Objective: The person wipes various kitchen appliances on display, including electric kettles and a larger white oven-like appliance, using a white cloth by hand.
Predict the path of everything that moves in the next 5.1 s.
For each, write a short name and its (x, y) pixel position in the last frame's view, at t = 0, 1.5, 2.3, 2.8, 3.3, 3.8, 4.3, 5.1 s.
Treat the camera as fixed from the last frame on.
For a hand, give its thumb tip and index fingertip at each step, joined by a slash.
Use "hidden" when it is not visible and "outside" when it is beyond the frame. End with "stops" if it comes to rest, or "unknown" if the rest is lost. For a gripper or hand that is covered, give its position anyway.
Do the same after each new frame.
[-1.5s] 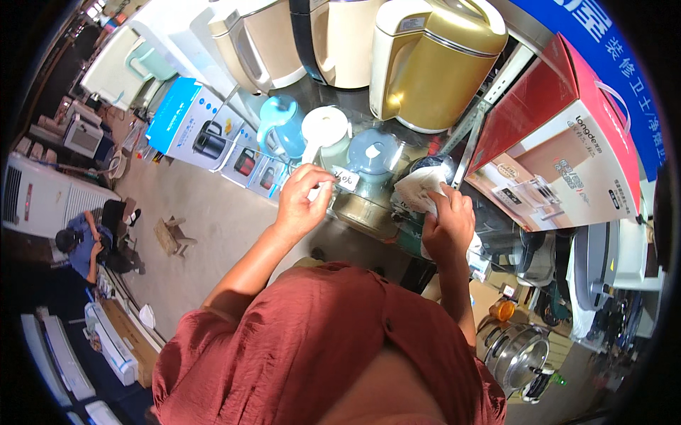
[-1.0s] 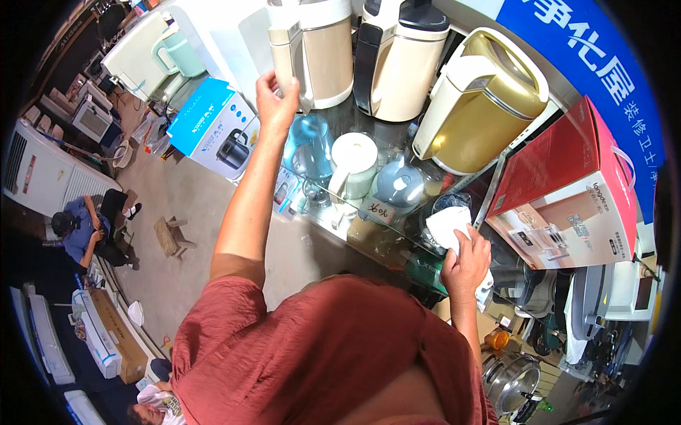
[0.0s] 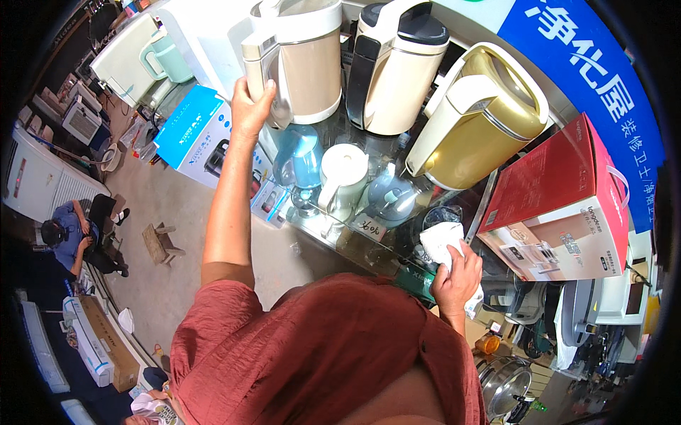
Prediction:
white cloth: (441, 241) (439, 238) (514, 293) (506, 302) (506, 302) (509, 302) (511, 301) (510, 296)
left hand: (274, 82)/(259, 79) (258, 115)/(242, 102) (283, 148)/(282, 138) (416, 212)/(422, 180) (306, 170)/(295, 152) (302, 169)/(294, 152) (389, 164)/(393, 137) (428, 161)/(424, 144)
right hand: (447, 267)/(451, 248) (438, 267)/(447, 244) (509, 307)/(522, 299) (524, 291)/(528, 284) (527, 286)/(530, 283) (528, 288)/(533, 287) stops

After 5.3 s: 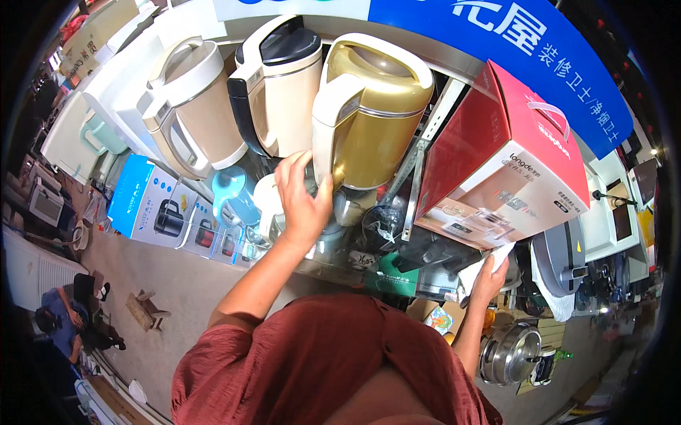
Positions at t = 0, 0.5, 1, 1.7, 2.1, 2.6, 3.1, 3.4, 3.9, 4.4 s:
white cloth: (478, 269) (472, 274) (484, 257) (498, 268) (499, 268) (482, 268) (480, 261) (479, 263) (476, 248) hidden
red and pink Longde box: (500, 168) (503, 165) (498, 179) (498, 179) (498, 179) (498, 179) (495, 172) (492, 178) (462, 161) (480, 168)
left hand: (330, 178)/(315, 156) (420, 243)/(423, 193) (384, 237)/(390, 206) (369, 236)/(377, 225) (371, 238)/(379, 226) (380, 238)/(386, 209) (420, 211)/(404, 172) (418, 221)/(402, 180) (374, 217)/(368, 189) (379, 249)/(379, 232)
right hand: (492, 255)/(504, 253) (483, 251)/(490, 246) (477, 265)/(491, 250) (481, 238)/(483, 230) (496, 289)/(499, 276) (485, 277)/(496, 263) (485, 257)/(488, 236) (484, 260)/(489, 235) (482, 243)/(496, 228) (471, 200)/(477, 188)

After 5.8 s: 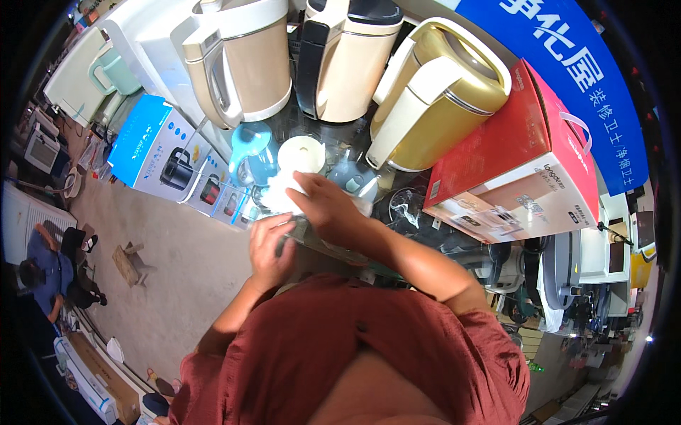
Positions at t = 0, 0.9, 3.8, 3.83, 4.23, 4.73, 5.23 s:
white cloth: (281, 193) (397, 230) (363, 302) (360, 303) (344, 281) (358, 203) (374, 220)
left hand: (287, 238)/(290, 225) (300, 217)/(308, 207) (297, 319)/(301, 318) (294, 317)/(298, 317) (272, 311)/(273, 309) (274, 267)/(278, 259) (338, 229)/(334, 219)
right hand: (307, 210)/(291, 189) (406, 265)/(398, 236) (373, 297)/(365, 285) (375, 299)/(366, 289) (348, 277)/(350, 262) (361, 224)/(368, 205) (374, 238)/(382, 218)

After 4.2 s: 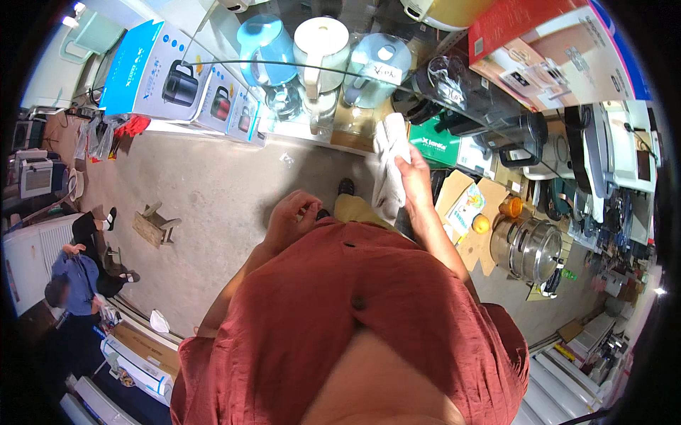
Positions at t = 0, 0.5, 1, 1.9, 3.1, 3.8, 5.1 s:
white cloth: (389, 161) (393, 76) (414, 91) (412, 80) (363, 133) (383, 81) (357, 121)
pale green kettle with grey-blue lid: (378, 66) (378, 66) (381, 69) (370, 95) (372, 96) (361, 91) (384, 65)
left hand: (316, 205)/(317, 203) (311, 156)/(313, 146) (372, 108)/(365, 101) (375, 142)/(371, 131) (367, 162)/(364, 147) (370, 146)/(367, 133) (320, 114)/(308, 100)
right hand: (394, 156)/(393, 140) (399, 97)/(404, 77) (417, 110)/(422, 88) (415, 98)/(419, 76) (384, 153)/(366, 141) (390, 106)/(389, 86) (373, 137)/(368, 119)

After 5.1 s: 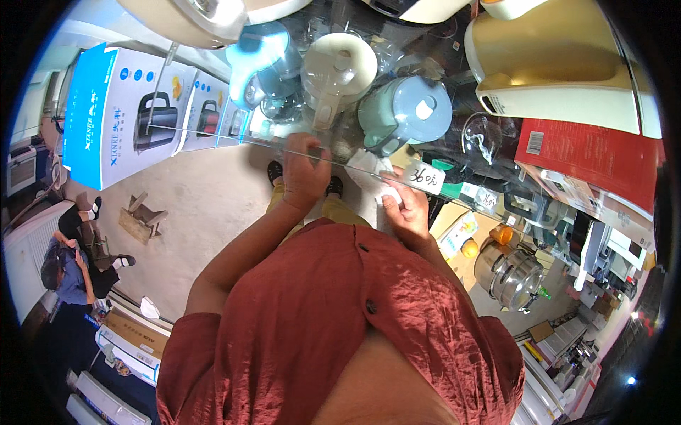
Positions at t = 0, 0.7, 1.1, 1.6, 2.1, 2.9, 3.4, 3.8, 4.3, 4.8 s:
white cloth: (371, 175) (314, 96) (341, 54) (296, 82) (264, 33) (272, 137) (343, 204) (396, 219) (425, 222) (428, 207)
cream white kettle: (338, 70) (347, 80) (326, 84) (341, 82) stops
left hand: (327, 155)/(315, 137) (330, 141)/(325, 127) (334, 140)/(327, 126) (264, 127)/(244, 113) (265, 102)/(254, 87) (267, 105)/(256, 94) (243, 173)/(245, 164) unknown
right hand: (386, 196)/(383, 177) (337, 121)/(326, 98) (357, 77)/(349, 54) (314, 95)/(308, 74) (268, 58)/(267, 32) (282, 148)/(273, 127) (361, 225)/(350, 207) (413, 241)/(407, 222) (431, 243)/(433, 227) (431, 228)/(433, 216)

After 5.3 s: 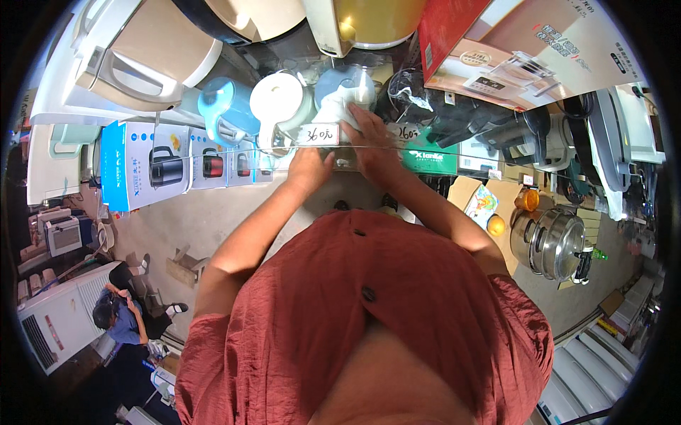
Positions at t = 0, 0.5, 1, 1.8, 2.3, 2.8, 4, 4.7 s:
white cloth: (338, 108) (356, 148) (436, 125) (391, 108) (400, 144) (510, 140) (498, 145) (515, 101)
left hand: (330, 155)/(320, 139) (331, 144)/(322, 137) (376, 153)/(375, 144) (394, 159)/(386, 147) (391, 159)/(389, 139) (433, 166)/(429, 154) (448, 144)/(448, 128) (445, 145)/(441, 128)
right hand: (352, 143)/(343, 122) (365, 164)/(355, 150) (443, 142)/(444, 123) (397, 130)/(388, 116) (404, 167)/(395, 153) (514, 148)/(517, 137) (496, 157)/(500, 142) (518, 111)/(521, 99)

